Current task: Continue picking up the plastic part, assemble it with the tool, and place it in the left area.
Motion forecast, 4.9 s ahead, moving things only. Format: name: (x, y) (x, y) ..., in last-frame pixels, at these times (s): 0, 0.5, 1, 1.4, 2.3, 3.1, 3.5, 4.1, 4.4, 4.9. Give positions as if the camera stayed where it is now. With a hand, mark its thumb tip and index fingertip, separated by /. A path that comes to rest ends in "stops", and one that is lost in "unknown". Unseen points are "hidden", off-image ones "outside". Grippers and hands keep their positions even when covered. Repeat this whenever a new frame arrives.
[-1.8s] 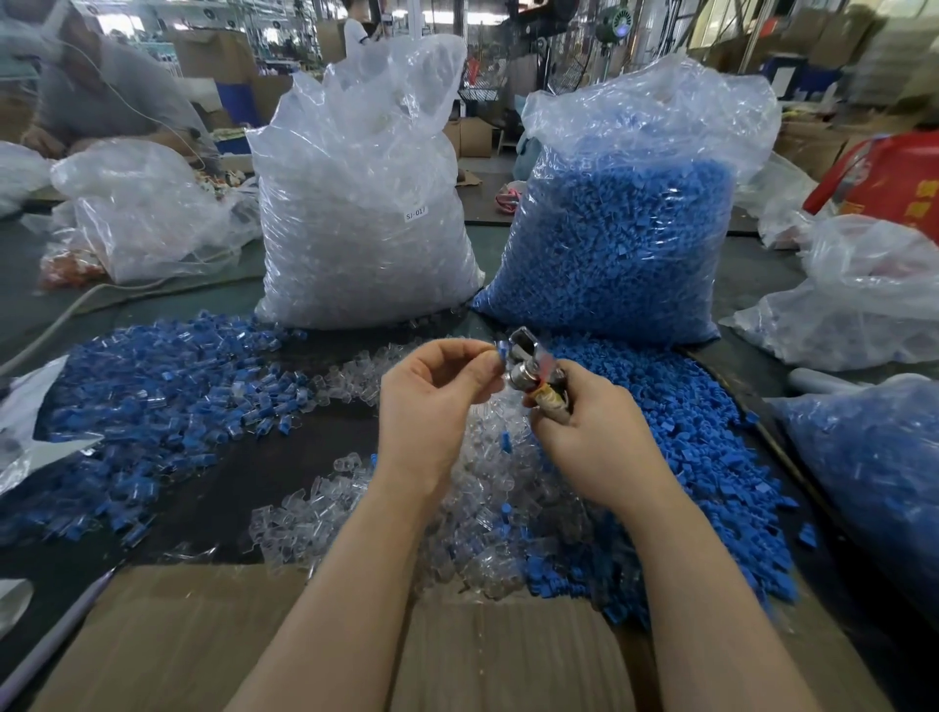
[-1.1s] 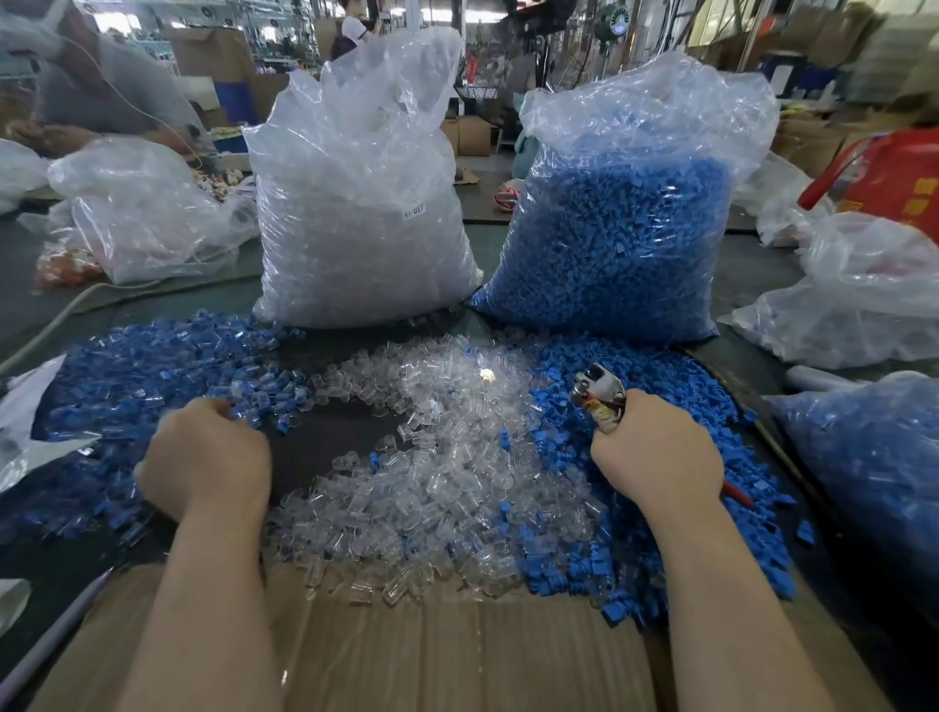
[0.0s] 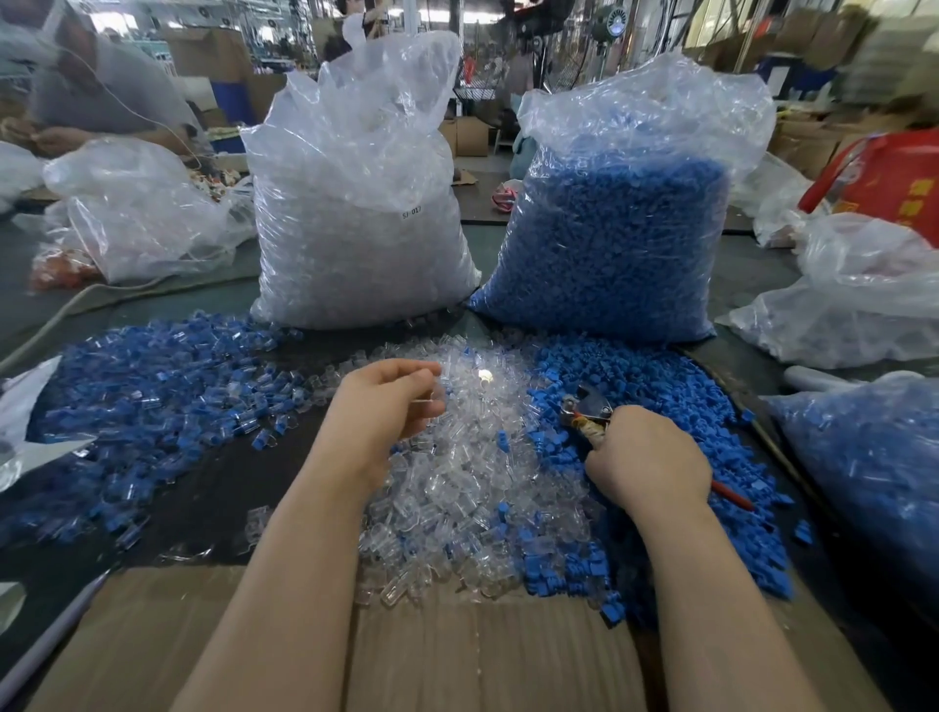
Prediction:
metal pliers with taped handle: (591, 418) (594, 361) (595, 337) (579, 353) (575, 346) (562, 381) (568, 366) (564, 359) (568, 364) (555, 378)
small clear plastic part: (430, 396) (493, 385) (532, 385) (516, 382) (524, 367) (523, 369) (528, 374) (529, 373) (528, 372) (519, 356)
small blue plastic part: hidden hidden hidden (528, 381) (531, 363) (526, 362) (528, 366) (530, 370) (525, 362) (520, 345)
left hand: (423, 379)/(441, 373) (491, 386)/(498, 372) (535, 386)/(550, 374) (508, 375)/(505, 374) (526, 376)/(523, 369) (511, 366)/(510, 361) (516, 371)/(513, 367) (523, 377)/(519, 373) (511, 368)/(510, 363) (514, 362)/(514, 355)
right hand: (605, 449)/(614, 450) (563, 382)/(576, 375) (534, 360)/(552, 352) (535, 372)/(549, 365) (538, 364)/(548, 361) (539, 405)/(556, 409) (538, 386)/(549, 390) (532, 376)/(540, 372) (535, 381)/(545, 382) (529, 399)/(537, 395)

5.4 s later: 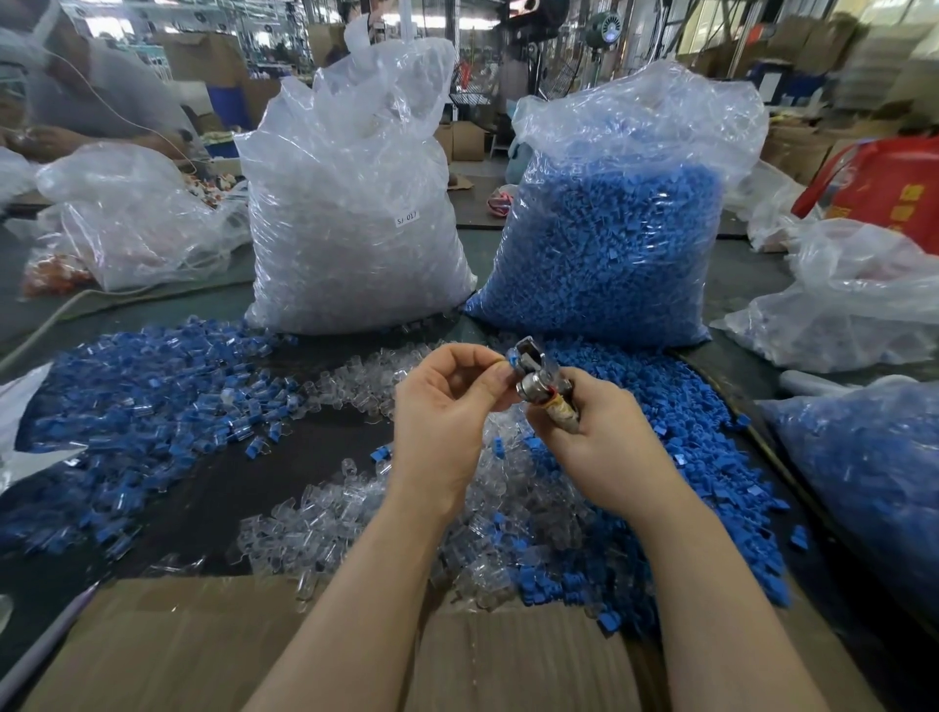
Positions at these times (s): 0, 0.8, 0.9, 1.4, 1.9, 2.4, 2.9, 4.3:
metal pliers with taped handle: (547, 391) (589, 405) (594, 408) (585, 420) (584, 421) (580, 421) (587, 408) (555, 361)
small clear plastic part: hidden hidden hidden hidden (439, 409) (473, 400) (483, 387) (510, 381)
left hand: (508, 370)/(507, 364) (234, 428)/(240, 412) (263, 422)/(263, 405) (352, 457)/(366, 458) (445, 398)/(448, 395) (463, 407)/(466, 390) (488, 404)/(481, 392) (514, 387)/(517, 374)
right hand: (531, 407)/(532, 403) (586, 420)/(606, 432) (599, 430)/(615, 438) (594, 445)/(609, 444) (595, 448)/(609, 449) (591, 446)/(600, 451) (593, 424)/(608, 433) (525, 381)/(527, 383)

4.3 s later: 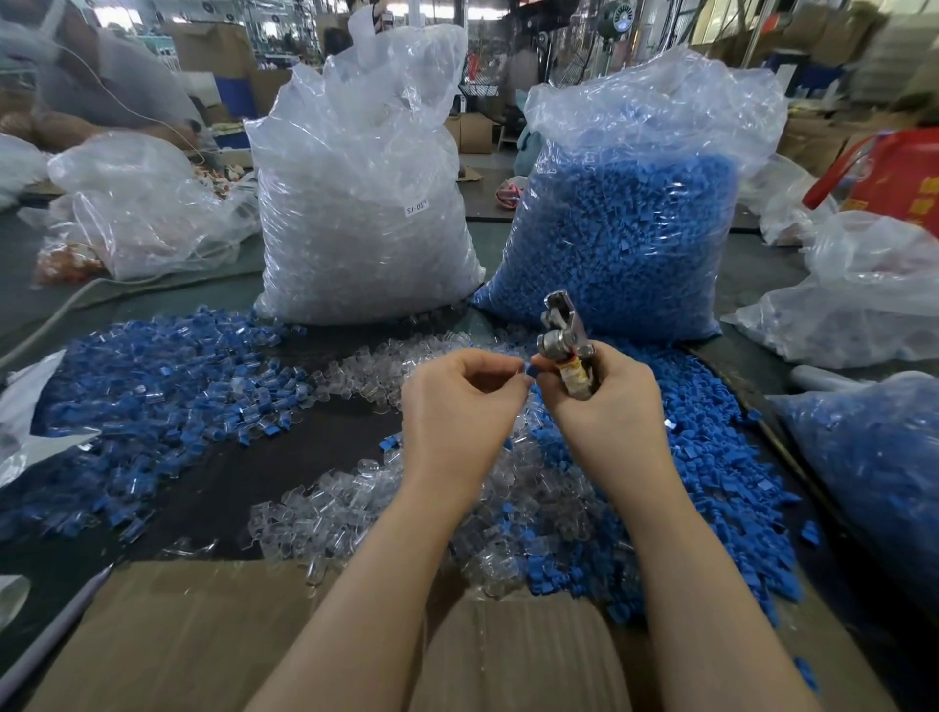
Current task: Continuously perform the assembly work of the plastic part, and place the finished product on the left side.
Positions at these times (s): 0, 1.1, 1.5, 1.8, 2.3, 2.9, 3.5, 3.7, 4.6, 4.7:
metal pliers with taped handle: (568, 352) (554, 378) (554, 377) (581, 374) (606, 402) (595, 415) (593, 410) (600, 398) (596, 364) (591, 360)
small clear plastic part: (522, 371) (519, 355) (519, 353) (417, 356) hidden hidden hidden hidden hidden hidden
small blue plastic part: (530, 368) (522, 347) (521, 344) hidden hidden hidden hidden hidden hidden hidden
small clear plastic part: hidden hidden hidden hidden hidden hidden hidden (437, 416) (450, 409) (478, 391)
left hand: (527, 377)/(530, 365) (516, 359)/(515, 351) (515, 358)/(514, 350) (418, 357)/(417, 350) (250, 413)/(241, 401) (429, 418)/(427, 391) (423, 416)/(435, 421) (433, 414)/(434, 421) (449, 406)/(442, 428) (475, 388)/(470, 404)
right hand: (537, 372)/(539, 374) (542, 402)/(539, 401) (550, 403)/(542, 399) (572, 398)/(577, 401) (611, 426)/(627, 431) (605, 442)/(617, 439) (601, 430)/(616, 429) (601, 418)/(621, 412) (571, 379)/(590, 382) (563, 375)/(575, 379)

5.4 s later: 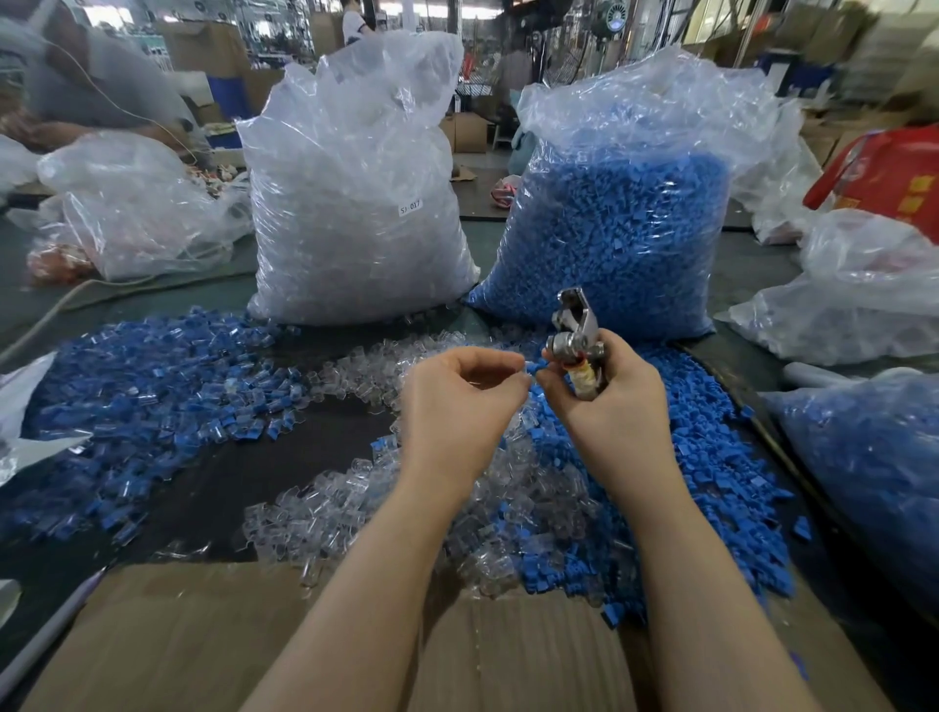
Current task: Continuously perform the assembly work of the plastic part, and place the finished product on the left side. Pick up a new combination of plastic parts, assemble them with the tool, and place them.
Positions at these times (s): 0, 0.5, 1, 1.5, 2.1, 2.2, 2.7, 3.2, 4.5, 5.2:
metal pliers with taped handle: (578, 349) (566, 354) (549, 375) (549, 378) (550, 377) (559, 373) (561, 381) (542, 391) (579, 387) (581, 350)
small clear plastic part: (525, 370) (520, 371) (513, 354) (516, 355) (495, 348) (420, 351) hidden hidden hidden hidden
small blue plastic part: (534, 367) (524, 368) (515, 347) (519, 346) (498, 342) hidden hidden hidden hidden hidden
left hand: (525, 378)/(529, 365) (525, 370)/(521, 366) (509, 358)/(509, 348) (513, 362)/(513, 350) (491, 358)/(490, 346) (422, 357)/(421, 347) (241, 408)/(232, 392) (525, 362)/(526, 382) (453, 428)/(446, 408) (485, 426)/(465, 426)
right hand: (537, 370)/(553, 362) (536, 375)/(538, 372) (532, 400)/(538, 393) (539, 403)/(538, 403) (543, 399)/(549, 402) (552, 395)/(563, 404) (554, 399)/(571, 409) (543, 409)/(552, 403) (591, 418)/(606, 427) (567, 381)/(574, 387)

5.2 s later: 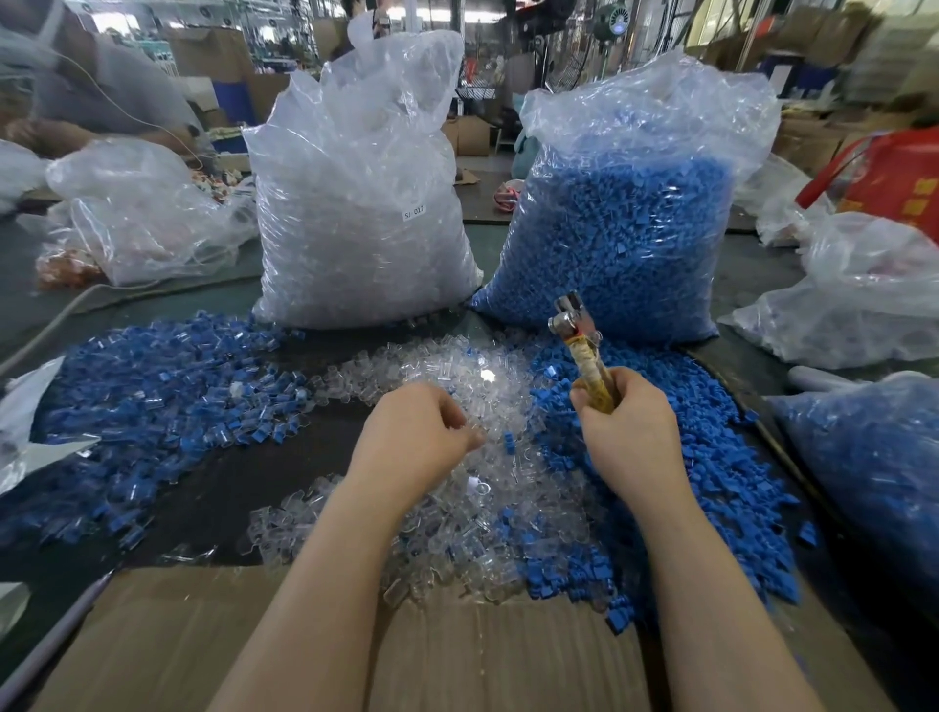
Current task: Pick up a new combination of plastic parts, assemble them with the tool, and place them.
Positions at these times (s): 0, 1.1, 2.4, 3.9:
metal pliers with taped handle: (584, 354) (574, 335) (551, 372) (561, 368)
small clear plastic part: hidden (513, 384) (492, 361) (367, 371)
small blue plastic part: hidden hidden (493, 354) (369, 367)
left hand: (488, 429)/(468, 430) (515, 384)/(502, 372) (489, 366)/(487, 359) (367, 376)/(361, 369)
right hand: (570, 385)/(577, 391) (543, 369)/(551, 389) (538, 420)/(544, 412) (556, 408)/(571, 411)

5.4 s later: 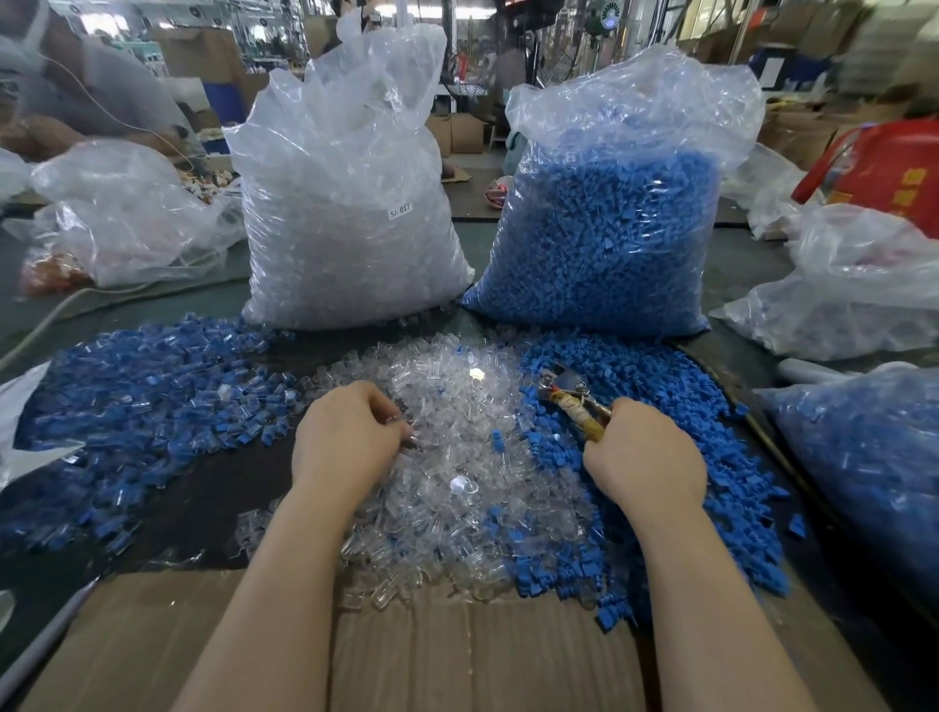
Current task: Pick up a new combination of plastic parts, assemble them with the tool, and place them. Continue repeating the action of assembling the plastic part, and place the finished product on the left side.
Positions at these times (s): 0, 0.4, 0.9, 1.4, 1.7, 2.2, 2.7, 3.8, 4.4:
metal pliers with taped handle: (575, 405) (574, 400) (588, 388) (590, 400) (579, 355) (564, 330) (549, 338) (529, 382) (527, 385)
small clear plastic part: hidden hidden (450, 381) (458, 393) (485, 393) (506, 388) (509, 377) (478, 356) (477, 356)
small blue plastic part: hidden hidden hidden hidden hidden (515, 376) (514, 369) (479, 348) (480, 349)
left hand: (409, 420)/(396, 417) (443, 403)/(437, 375) (459, 393)/(452, 373) (466, 402)/(464, 397) (485, 398)/(478, 393) (507, 390)/(497, 387) (509, 383)/(504, 381) (475, 359)/(472, 355) (472, 362)/(472, 357)
right hand: (595, 435)/(612, 433) (588, 429)/(609, 427) (608, 420)/(626, 413) (615, 434)/(629, 434) (575, 387)/(577, 389) (528, 368)/(531, 375) (521, 368)/(528, 377) (525, 429)/(531, 414) (545, 437)/(535, 432)

